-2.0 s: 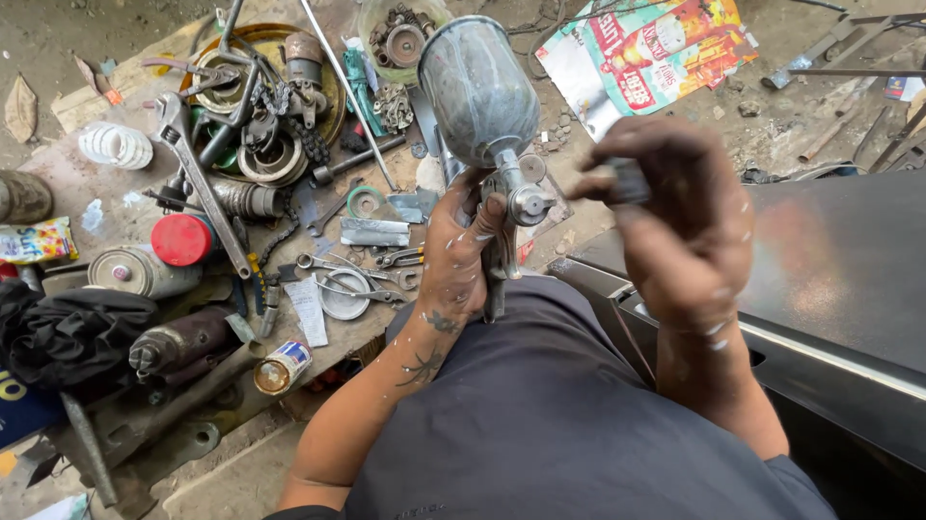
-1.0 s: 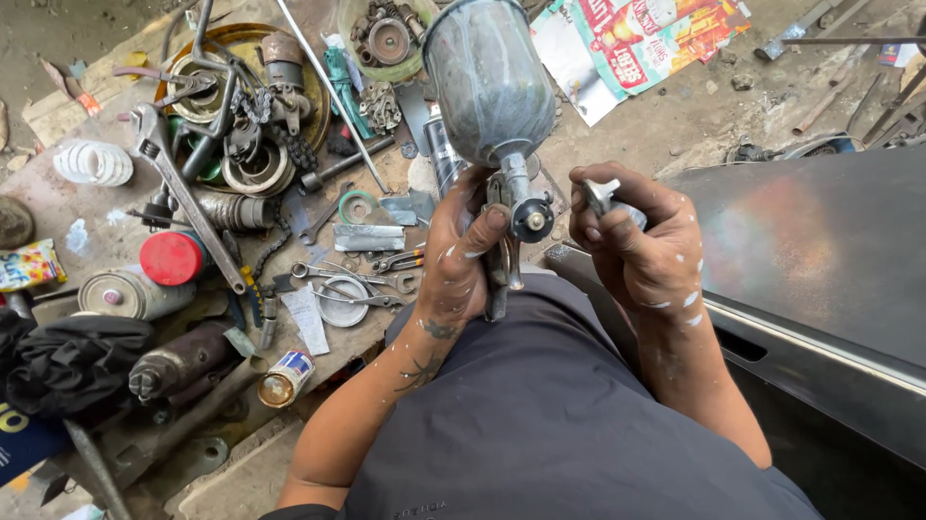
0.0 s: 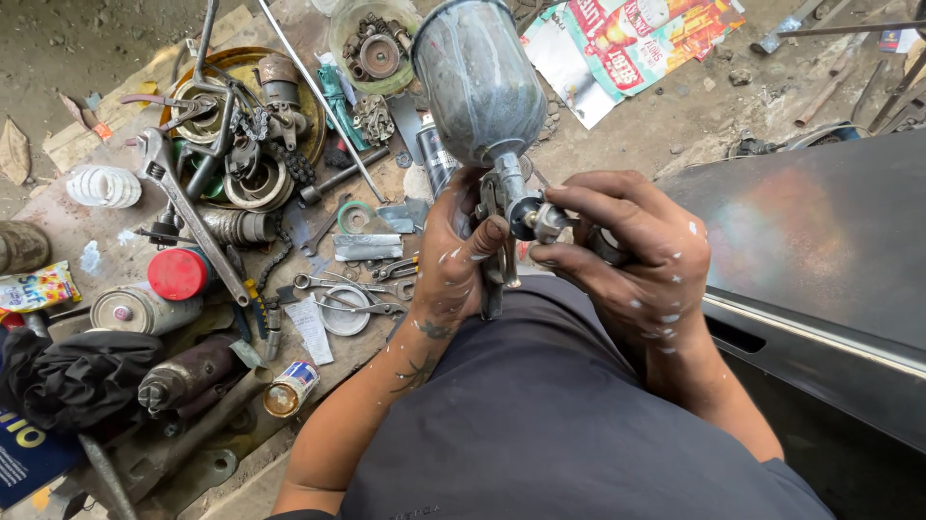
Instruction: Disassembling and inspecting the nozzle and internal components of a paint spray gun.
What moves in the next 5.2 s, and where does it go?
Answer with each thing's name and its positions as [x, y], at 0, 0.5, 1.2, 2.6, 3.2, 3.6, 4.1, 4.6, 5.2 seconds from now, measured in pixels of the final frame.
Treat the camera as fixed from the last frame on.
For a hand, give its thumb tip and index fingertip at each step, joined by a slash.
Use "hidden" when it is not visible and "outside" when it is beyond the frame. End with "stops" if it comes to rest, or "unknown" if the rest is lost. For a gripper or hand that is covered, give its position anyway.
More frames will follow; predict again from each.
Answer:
metal paint spray gun with cup: [492, 134] [497, 139] [490, 144] [508, 144] [502, 139] [501, 140] [505, 142] [491, 149] [477, 152]
small silver air cap: [550, 222] [538, 232] [525, 237] hidden hidden hidden hidden [516, 228] [504, 214]
metal retaining ring: [605, 243] [602, 255] [582, 246] [557, 231] [544, 226] [540, 230] [537, 235] [515, 228] [505, 215]
left hand: [498, 226]/[494, 158] [500, 233]/[499, 162] [497, 254]/[494, 164] [513, 238]/[516, 170] [512, 227]/[513, 168] [511, 230]/[512, 163] [512, 240]/[511, 170] [502, 254]/[504, 167] [500, 223]/[504, 182]
right hand: [537, 248]/[558, 190] [530, 263]/[542, 200] [519, 264]/[524, 206] [565, 269]/[542, 202] [552, 251]/[534, 194] [555, 264]/[528, 208] [555, 263]/[525, 212] [492, 248]/[532, 203] [470, 238]/[492, 190]

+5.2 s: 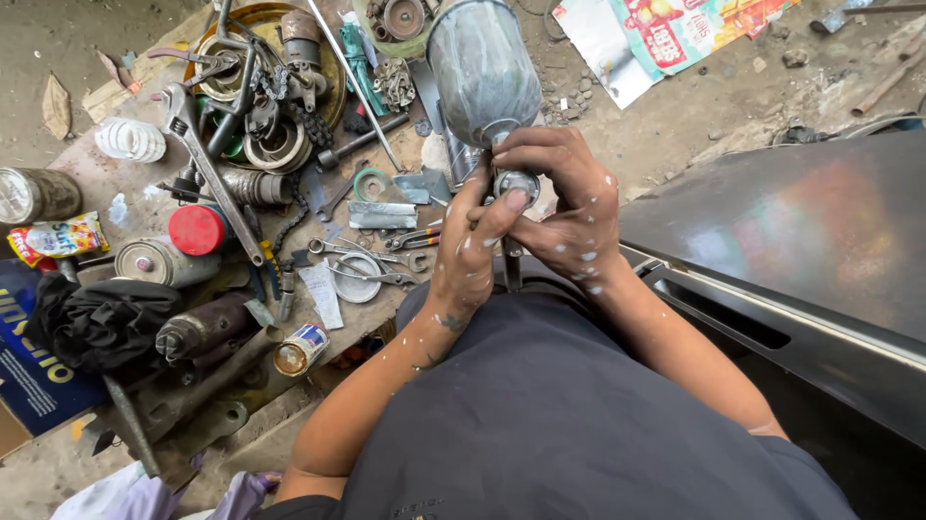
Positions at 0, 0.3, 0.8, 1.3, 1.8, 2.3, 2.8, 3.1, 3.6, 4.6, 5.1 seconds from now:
metal paint spray gun with cup: [493, 118] [508, 118] [519, 118] [513, 118] [518, 122] [513, 111] [520, 109] [524, 111] [519, 110] [522, 114] [515, 119]
small silver air cap: [517, 186] [518, 187] [541, 178] [541, 178] [540, 176] [524, 165] [574, 161] [531, 178] [536, 175] [535, 174] [526, 224]
metal retaining ring: [517, 186] [518, 188] [533, 184] [509, 185] [521, 170] [589, 180] hidden hidden hidden [594, 189] [586, 232]
left hand: [511, 195]/[521, 154] [476, 179]/[519, 157] [483, 162]/[527, 140] [479, 161]/[532, 145] [482, 160]/[532, 148] [482, 155]/[532, 161] [494, 161]/[537, 167] [499, 164]/[538, 186] [506, 164]/[544, 173] [515, 202]/[530, 151] [525, 245]/[506, 148]
right hand: [478, 209]/[504, 159] [512, 222]/[521, 148] [527, 227]/[518, 110] [524, 228]/[493, 110] [542, 205]/[550, 57] [538, 176]/[548, 156] [601, 158]/[608, 156] [551, 184]/[557, 166] [553, 182]/[560, 162] [533, 202]/[535, 159] [530, 249]/[531, 195]

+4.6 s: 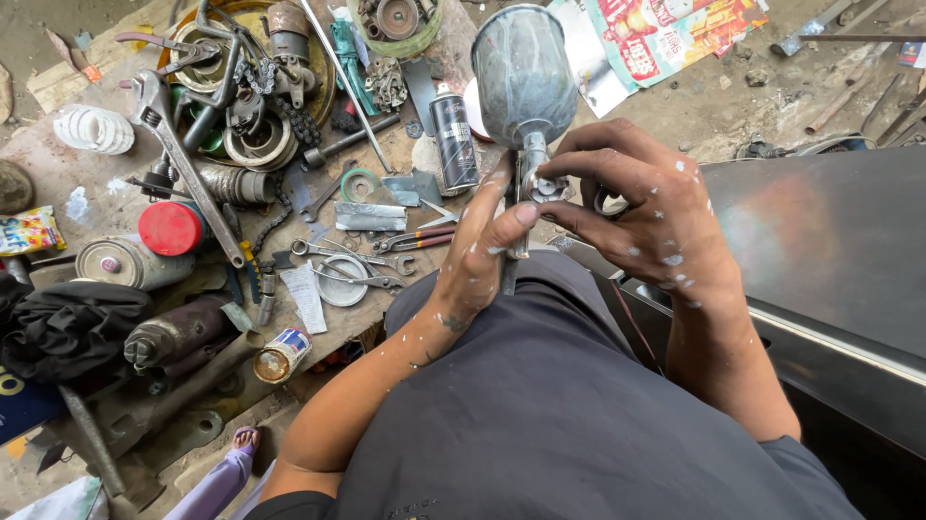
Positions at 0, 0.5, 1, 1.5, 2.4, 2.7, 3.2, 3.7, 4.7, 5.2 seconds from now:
metal paint spray gun with cup: [528, 121] [525, 127] [517, 120] [505, 110] [491, 102] [494, 104] [494, 103] [494, 102] [511, 106] [495, 104]
small silver air cap: [546, 182] [536, 231] [536, 225] [522, 214] [511, 161] [517, 167] [515, 165] [513, 166] [506, 193] [500, 188]
metal retaining ring: [605, 198] [597, 240] [589, 232] [601, 223] [557, 147] [517, 167] [516, 164] [514, 166] [516, 191] [511, 184]
left hand: [523, 209]/[531, 158] [538, 253]/[510, 154] [536, 246]/[506, 154] [528, 229]/[501, 141] [464, 166]/[505, 161] [470, 165]/[510, 164] [477, 163]/[514, 157] [503, 177]/[506, 141] [502, 197]/[508, 188] [500, 190]/[496, 149]
right hand: [542, 210]/[547, 167] [539, 256]/[544, 203] [532, 240]/[544, 195] [545, 225]/[553, 199] [554, 185]/[575, 146] [515, 202]/[549, 119] [515, 198]/[537, 113] [515, 195]/[534, 107] [531, 221]/[538, 123] [512, 230]/[560, 94]

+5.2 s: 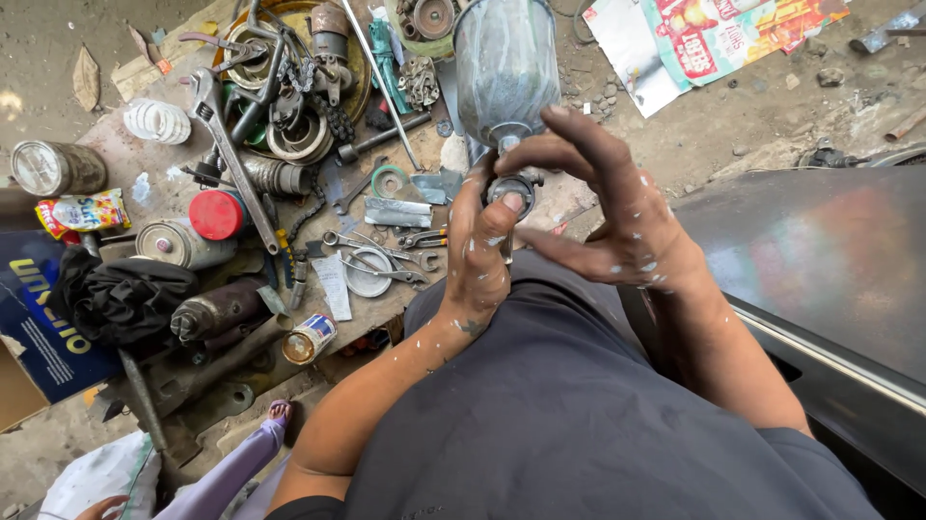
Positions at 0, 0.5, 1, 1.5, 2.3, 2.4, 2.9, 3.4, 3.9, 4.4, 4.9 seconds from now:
metal paint spray gun with cup: [508, 113] [505, 111] [508, 115] [522, 110] [520, 117] [522, 112] [531, 123] [542, 123] [527, 111] [522, 106] [549, 115]
small silver air cap: [509, 196] [509, 200] [511, 195] [516, 196] [515, 196] [515, 192] [529, 201] [535, 201] [521, 188] [512, 189] [518, 206]
metal retaining ring: [509, 196] [507, 200] [507, 197] [514, 199] [513, 199] [513, 196] [529, 203] [540, 204] [521, 188] [520, 192] [537, 205]
left hand: [504, 200]/[512, 156] [500, 205]/[508, 157] [501, 202]/[516, 158] [505, 199]/[529, 178] [508, 196]/[523, 161] [503, 196]/[522, 170] [523, 205]/[529, 168] [532, 205]/[541, 167] [507, 194]/[516, 159] [505, 194]/[520, 152] [521, 208]/[546, 171]
right hand: [514, 241]/[556, 112] [504, 233]/[538, 108] [506, 234]/[557, 100] [528, 246]/[528, 108] [504, 229]/[549, 105] [526, 238]/[543, 115] [524, 236]/[565, 123] [538, 248]/[569, 117] [569, 242]/[579, 128] [562, 227]/[564, 111] [533, 242]/[551, 149]

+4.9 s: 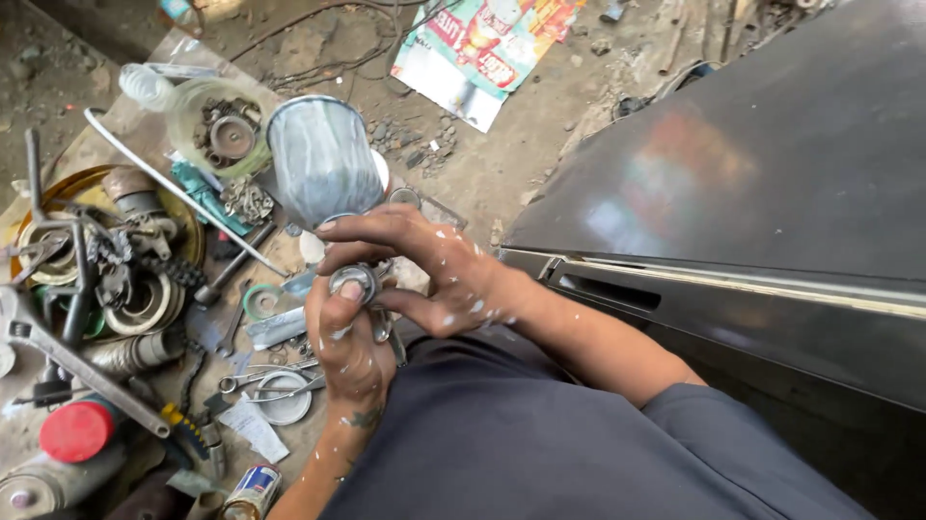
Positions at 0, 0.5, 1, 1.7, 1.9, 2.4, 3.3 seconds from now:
metal paint spray gun with cup: [336, 199] [310, 189] [272, 212] [330, 304] [324, 316] [254, 276] [433, 165]
small silver air cap: [352, 286] hidden hidden hidden hidden [201, 362] [345, 274]
metal retaining ring: [353, 285] [320, 297] hidden hidden hidden [210, 359] [351, 273]
left hand: [348, 290]/[366, 242] [319, 292]/[346, 247] [305, 325]/[303, 278] [322, 418]/[348, 390] [318, 409]/[346, 383] [153, 383]/[203, 352] [349, 313]/[295, 259]
right hand: [373, 314]/[332, 237] [341, 320]/[284, 255] [298, 322]/[304, 284] [288, 451]/[296, 403] [275, 440]/[293, 401] [282, 395]/[281, 386] [429, 276]/[417, 303]

